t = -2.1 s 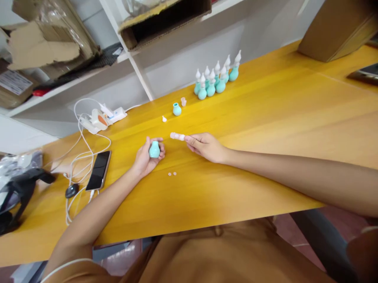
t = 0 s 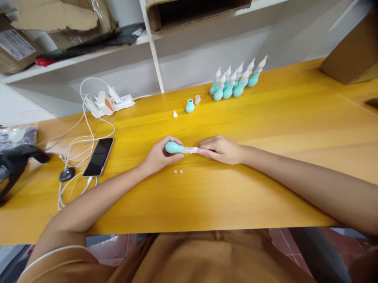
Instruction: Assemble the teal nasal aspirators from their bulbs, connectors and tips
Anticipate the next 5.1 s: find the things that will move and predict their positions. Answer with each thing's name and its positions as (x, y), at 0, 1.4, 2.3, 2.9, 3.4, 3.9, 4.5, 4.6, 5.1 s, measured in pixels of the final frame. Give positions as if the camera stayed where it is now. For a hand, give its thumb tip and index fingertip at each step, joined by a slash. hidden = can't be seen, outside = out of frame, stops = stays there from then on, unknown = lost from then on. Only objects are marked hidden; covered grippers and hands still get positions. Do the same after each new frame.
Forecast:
teal bulb: (173, 148) (172, 151) (172, 148) (173, 152) (174, 154) (174, 156) (173, 153) (173, 153) (176, 155)
clear connector: (188, 150) (187, 154) (187, 150) (187, 155) (188, 159) (189, 160) (188, 155) (188, 154) (189, 158)
white aspirator tip: (196, 150) (195, 153) (194, 154) (195, 158) (195, 161) (197, 161) (195, 154) (195, 151) (195, 149)
left hand: (185, 156)/(180, 146) (186, 159)/(180, 151) (185, 155)/(179, 146) (186, 159)/(180, 151) (187, 163)/(180, 154) (188, 167)/(182, 158) (188, 161)/(179, 152) (190, 164)/(181, 154) (191, 160)/(183, 152)
right hand: (198, 153)/(210, 157) (197, 157)/(206, 162) (193, 157)/(196, 155) (194, 162)/(197, 159) (195, 166)/(198, 162) (196, 165)/(198, 162) (194, 157)/(198, 158) (194, 154)/(198, 156) (191, 152)/(195, 155)

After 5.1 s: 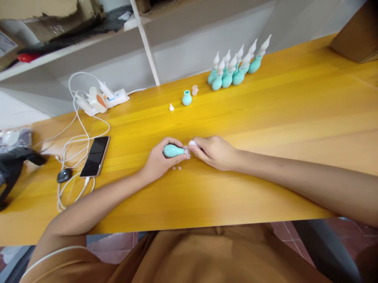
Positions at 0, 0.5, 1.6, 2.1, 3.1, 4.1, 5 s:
teal bulb: (172, 151) (170, 150) (172, 151) (172, 151) (171, 149) (176, 157) (176, 158)
clear connector: (187, 153) (185, 150) (187, 157) (187, 157) (186, 150) (189, 158) (191, 160)
white aspirator tip: (193, 144) (191, 143) (193, 156) (194, 157) (195, 151) (194, 160) (198, 162)
small translucent valve: hidden hidden (188, 161) (188, 161) (189, 154) (179, 191) (179, 191)
left hand: (189, 156)/(180, 148) (188, 158)/(178, 145) (188, 161)/(180, 150) (189, 160)/(181, 151) (187, 157)/(179, 147) (189, 162)/(184, 155) (187, 165)/(181, 148)
right hand: (188, 147)/(193, 150) (187, 147)/(193, 152) (194, 158)/(199, 157) (194, 159)/(199, 157) (191, 156)/(197, 153) (190, 161)/(196, 156) (190, 164)/(196, 162)

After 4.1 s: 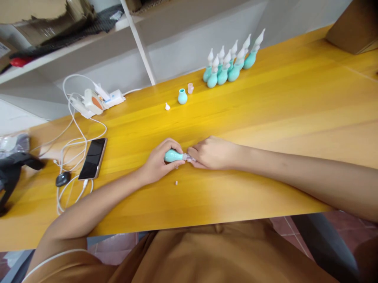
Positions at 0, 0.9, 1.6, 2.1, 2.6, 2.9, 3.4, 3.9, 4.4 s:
teal bulb: (172, 156) (173, 158) (174, 147) (173, 150) (171, 153) (171, 158) (173, 162) (175, 167) (169, 162)
clear connector: (186, 157) (189, 159) (191, 151) (189, 153) (188, 161) stops
white aspirator tip: (192, 159) (195, 161) (199, 152) (197, 155) (196, 163) (197, 165) (198, 167) (196, 162) (193, 164)
small translucent valve: (176, 182) (176, 182) (176, 182) (181, 173) (187, 163) (188, 166) (192, 169) hidden hidden
left hand: (186, 162)/(181, 154) (183, 164)/(177, 147) (175, 198)/(177, 191) (180, 192)/(177, 195) (187, 166)/(186, 163) (189, 171)/(189, 166) (181, 174)/(194, 170) (187, 167)/(196, 162) (189, 161)/(186, 159)
right hand: (188, 160)/(194, 155) (187, 163)/(194, 161) (189, 157)/(197, 158) (189, 160)/(194, 160) (186, 169)/(200, 171) (187, 171)/(200, 172) (187, 177)/(205, 173) (184, 174)/(206, 171) (180, 174)/(202, 171)

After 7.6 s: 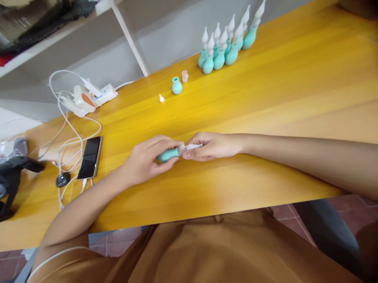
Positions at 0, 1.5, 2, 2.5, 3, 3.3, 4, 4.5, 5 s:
teal bulb: (168, 155) (244, 48) (239, 48) stops
clear connector: (182, 149) (247, 30) (245, 34) stops
white aspirator tip: (193, 146) (251, 16) (249, 22) stops
white aspirator tip: (161, 99) (161, 99) (161, 99) (161, 99) (161, 99) (165, 104) (174, 118) (182, 131) (180, 134)
left hand: (177, 158)/(184, 147) (155, 130)/(160, 128) (158, 132)/(164, 131) (158, 133)/(164, 131) (160, 134)/(165, 132) (161, 135)/(166, 132) (174, 165)/(176, 165) (170, 162)/(176, 162) (174, 157)/(175, 158)
right hand: (181, 157)/(202, 159) (250, 22)/(265, 21) (243, 27)/(262, 27) outside (171, 74)/(161, 71) (156, 109)/(157, 106) (181, 125)/(170, 127) (187, 133)/(177, 136) (182, 139)/(176, 137)

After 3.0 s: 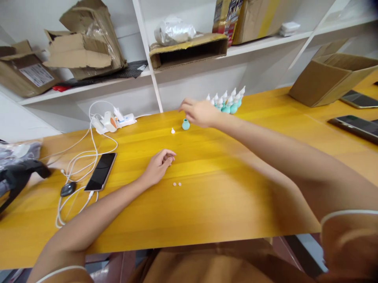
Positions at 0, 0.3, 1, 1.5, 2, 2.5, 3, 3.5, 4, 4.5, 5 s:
white aspirator tip: (172, 131) (175, 135) (183, 147) (190, 158) (188, 160) (183, 167) (184, 164) stops
small translucent valve: (180, 184) (180, 184) hidden hidden hidden (176, 162) (179, 163) (180, 167) hidden hidden hidden
left hand: (171, 158)/(175, 157) (172, 159)/(176, 157) (181, 187)/(182, 187) (177, 184)/(183, 185) (181, 180)/(182, 181) (178, 163)/(173, 161) (180, 165)/(173, 163) (183, 168)/(178, 167) (183, 168)/(181, 166) stops
right hand: (186, 116)/(179, 112) (169, 137)/(169, 135) (189, 153)/(179, 153) (194, 161)/(186, 162) (189, 165)/(184, 162) (181, 169)/(179, 168) (181, 167)/(179, 167) (181, 169)/(179, 167) (182, 167)/(179, 168) stops

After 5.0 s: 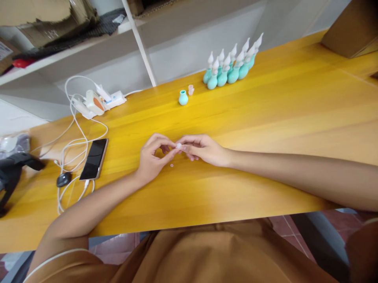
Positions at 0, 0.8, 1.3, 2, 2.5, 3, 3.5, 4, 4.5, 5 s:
white aspirator tip: (179, 146) (184, 136) (193, 127) stops
clear connector: (191, 90) (191, 90) (191, 90) (193, 89) (192, 147) (194, 154) (190, 156) (184, 160) (185, 159) (187, 162)
small translucent valve: (171, 165) hidden hidden hidden hidden hidden hidden (179, 162) (180, 160) (181, 163)
left hand: (178, 150)/(177, 147) (170, 157)/(176, 150) (172, 163)/(179, 160) (173, 165)/(175, 163) (174, 165)/(175, 164) (175, 164)/(177, 163) (176, 163)/(176, 161) (179, 161)/(178, 159) (183, 160)/(179, 158) (183, 165)/(178, 161)
right hand: (178, 148)/(177, 152) (185, 139)/(182, 137) (196, 120)/(189, 113) (195, 95)/(190, 92) (194, 152)/(187, 153) (188, 164)/(183, 157) (188, 166)/(184, 154) (185, 169)/(183, 158) (186, 169)/(183, 154) (187, 172)/(183, 156)

